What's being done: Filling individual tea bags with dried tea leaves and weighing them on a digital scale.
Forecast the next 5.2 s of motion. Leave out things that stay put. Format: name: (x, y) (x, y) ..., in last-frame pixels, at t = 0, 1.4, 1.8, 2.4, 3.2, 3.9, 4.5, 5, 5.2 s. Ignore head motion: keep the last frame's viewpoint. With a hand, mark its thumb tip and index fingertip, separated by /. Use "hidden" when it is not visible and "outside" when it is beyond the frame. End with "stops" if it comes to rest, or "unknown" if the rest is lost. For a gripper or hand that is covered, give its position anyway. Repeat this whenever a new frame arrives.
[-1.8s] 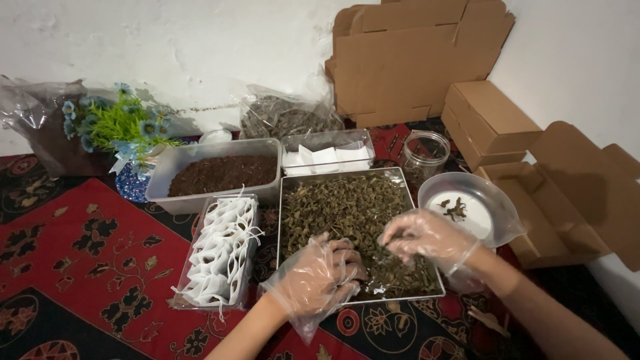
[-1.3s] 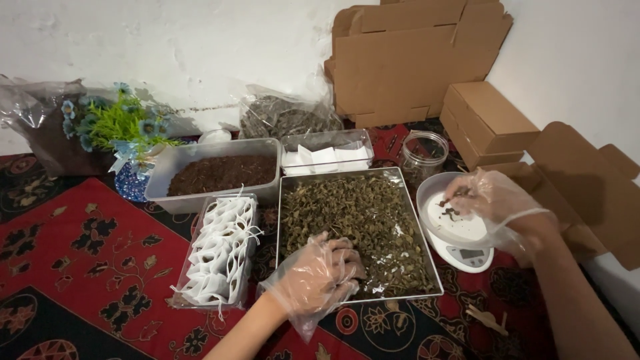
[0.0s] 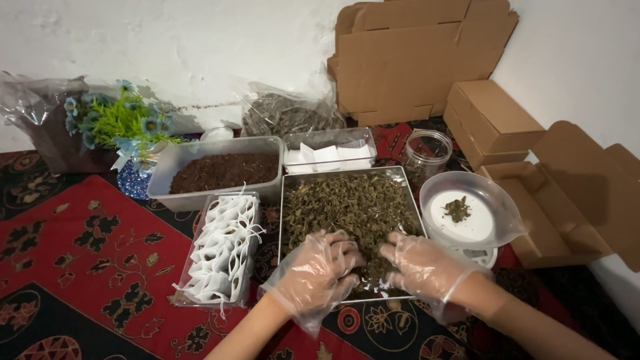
left hand: (356, 278)/(359, 260) (336, 255)/(357, 241) (362, 272)/(356, 245) (348, 267)/(348, 256) stops
right hand: (390, 276)/(382, 247) (382, 248)/(374, 237) (379, 252)/(371, 243) (389, 238)/(379, 229) (472, 205)/(462, 200) (496, 211)/(467, 195) (475, 195)/(462, 186) (491, 202)/(460, 180) (489, 192)/(457, 178)

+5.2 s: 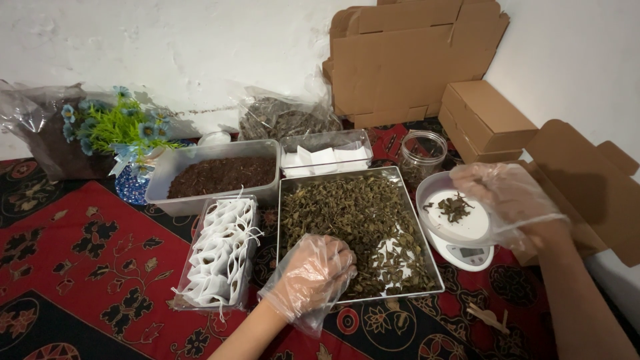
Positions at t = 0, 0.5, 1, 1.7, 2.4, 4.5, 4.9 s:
white drawstring tea bag: hidden hidden hidden hidden hidden (330, 150) (320, 204)
small bunch of white tea bags: hidden hidden hidden hidden hidden (325, 154) (315, 211)
left hand: (347, 268)/(350, 255) (348, 268)/(350, 254) (347, 268)/(348, 250) (343, 267)/(343, 251) (343, 266)/(351, 264) (337, 241)/(335, 222) (320, 229)/(321, 212)
right hand: (486, 190)/(454, 177) (394, 242)/(384, 239) (378, 227)/(371, 224) (328, 153)/(316, 146) (325, 157)/(316, 148) (341, 145)/(343, 137) (330, 196)/(331, 191)

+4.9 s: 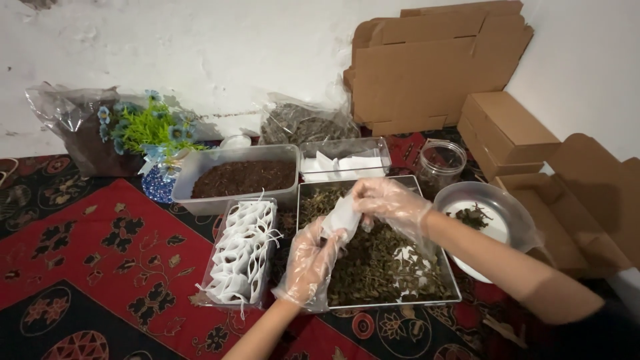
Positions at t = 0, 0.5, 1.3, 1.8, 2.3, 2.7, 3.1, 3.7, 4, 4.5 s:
white drawstring tea bag: (344, 215) (409, 219) (400, 263) (400, 259) (386, 247) (380, 245) (378, 244) (376, 244) (378, 242) (378, 249)
small bunch of white tea bags: (338, 222) (339, 187) (337, 165) (329, 166) stops
left hand: (344, 239)/(345, 223) (341, 197)/(343, 199) (351, 174)/(321, 149) (392, 253)/(398, 249) (377, 243)/(373, 235) (386, 261)/(386, 256) (382, 261)/(381, 259) (385, 264)/(379, 262) (386, 264)/(380, 264) (385, 266)/(380, 269)
right hand: (353, 207)/(354, 202) (423, 219)/(418, 215) (416, 252)/(414, 246) (404, 247)/(394, 240) (397, 256)/(400, 258) (389, 262)/(387, 253) (386, 270)/(383, 256) (385, 267)/(386, 264) (386, 265)/(386, 264) (386, 272)/(386, 268)

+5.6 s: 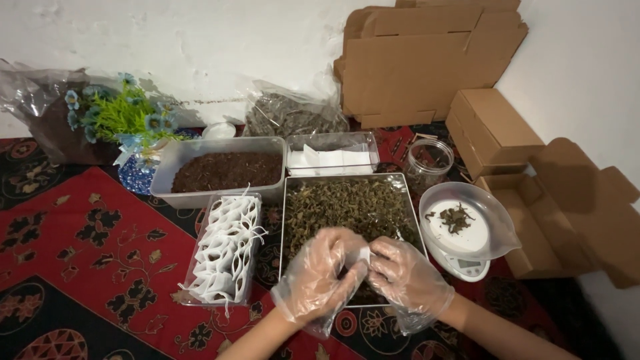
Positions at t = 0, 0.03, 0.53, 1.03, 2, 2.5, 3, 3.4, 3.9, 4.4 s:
left hand: (363, 262)/(361, 248) (363, 262)/(362, 244) (364, 271)/(370, 266) (368, 270)/(373, 251) (358, 263)/(368, 244) (358, 252)/(360, 251) (339, 240)/(354, 241) stops
right hand: (370, 269)/(368, 268) (372, 272)/(368, 268) (363, 283)/(348, 256) (374, 280)/(355, 263) (375, 278)/(363, 265) (380, 271)/(366, 257) (478, 230)/(455, 199) (461, 223)/(453, 210) (474, 213)/(476, 225) (482, 203)/(476, 208)

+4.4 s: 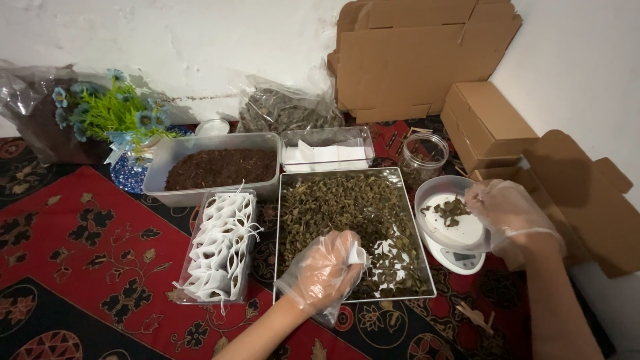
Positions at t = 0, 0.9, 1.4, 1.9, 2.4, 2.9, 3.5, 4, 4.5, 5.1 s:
white drawstring tea bag: (356, 254) (357, 254) (357, 255) (358, 260) (356, 256) (362, 245) (370, 247) (371, 249) (370, 250) (370, 254)
small clump of dried tea leaves: (451, 211) (451, 211) (451, 211) (451, 211) (451, 211) (451, 211) (441, 212) (434, 212) (442, 213) (457, 215)
left hand: (336, 236)/(347, 236) (337, 235)/(346, 235) (337, 234)/(346, 235) (365, 270)/(363, 258) (367, 267)/(364, 259) (362, 250)/(359, 234) (359, 244)/(361, 246) (359, 246)/(361, 246) stops
right hand: (475, 195)/(469, 200) (459, 204)/(453, 202) (435, 206)/(433, 202) (384, 262)/(375, 248) (363, 269)/(369, 256) (382, 253)/(372, 245) (441, 234)/(428, 201) (458, 235)/(428, 205) (437, 207)/(430, 199) (393, 247)/(385, 241)

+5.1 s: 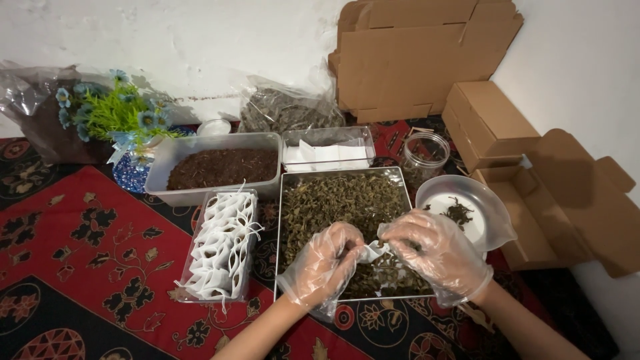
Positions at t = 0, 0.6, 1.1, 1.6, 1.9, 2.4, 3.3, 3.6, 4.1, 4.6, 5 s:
small clump of dried tea leaves: (457, 213) (457, 213) (457, 213) (457, 213) (457, 213) (457, 213) (457, 213) (457, 213) (457, 213) (448, 212) (414, 218)
right hand: (393, 246)/(385, 240) (382, 249)/(382, 242) (389, 241)/(382, 229) (378, 251)/(378, 247) (429, 203)/(424, 198) (476, 227)/(442, 188) (387, 250)/(386, 247) (378, 265)/(380, 256) (461, 229)/(453, 202) (466, 225)/(463, 216) (421, 224)/(416, 217)

